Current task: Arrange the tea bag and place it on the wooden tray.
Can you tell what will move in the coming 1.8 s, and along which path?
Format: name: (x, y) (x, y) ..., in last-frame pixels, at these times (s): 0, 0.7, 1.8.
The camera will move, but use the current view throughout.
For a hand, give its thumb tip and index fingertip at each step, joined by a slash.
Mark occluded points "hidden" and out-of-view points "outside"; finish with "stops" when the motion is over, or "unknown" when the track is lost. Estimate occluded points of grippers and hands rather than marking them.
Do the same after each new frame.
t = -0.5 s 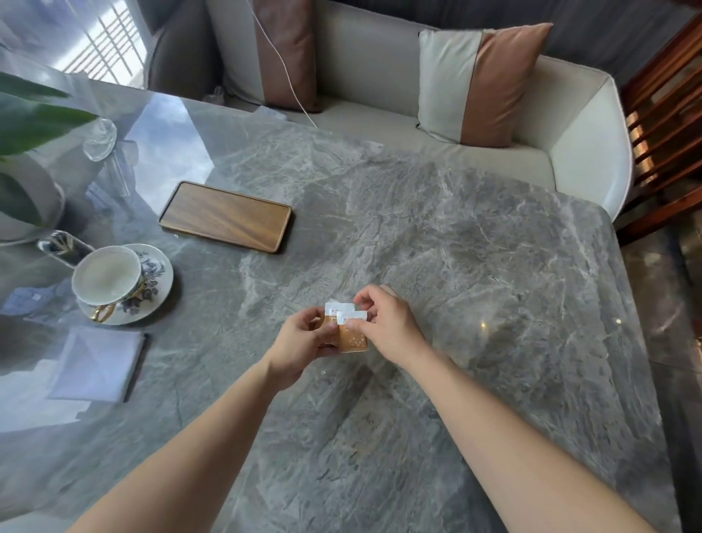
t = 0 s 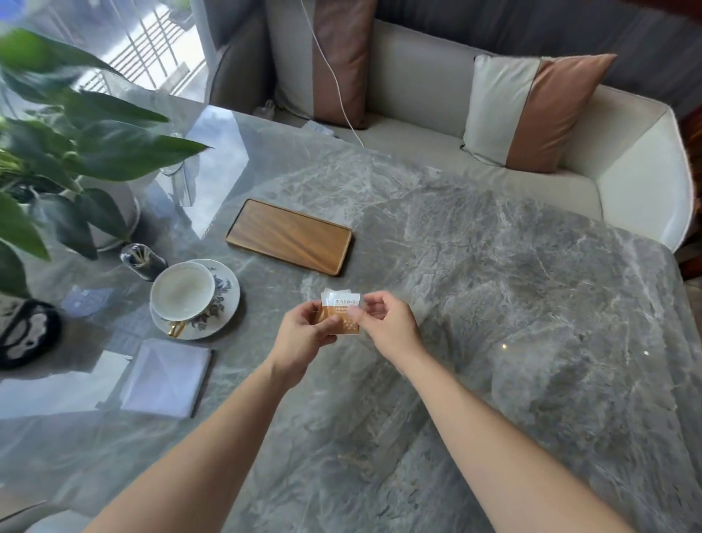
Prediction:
orange and white tea bag packets: (340, 312) (284, 226) (283, 229)
left hand: (339, 320)/(340, 310) (279, 231)/(271, 224) (277, 224)/(264, 214)
right hand: (349, 310)/(361, 301) (288, 236)/(289, 237) (291, 231)/(298, 234)

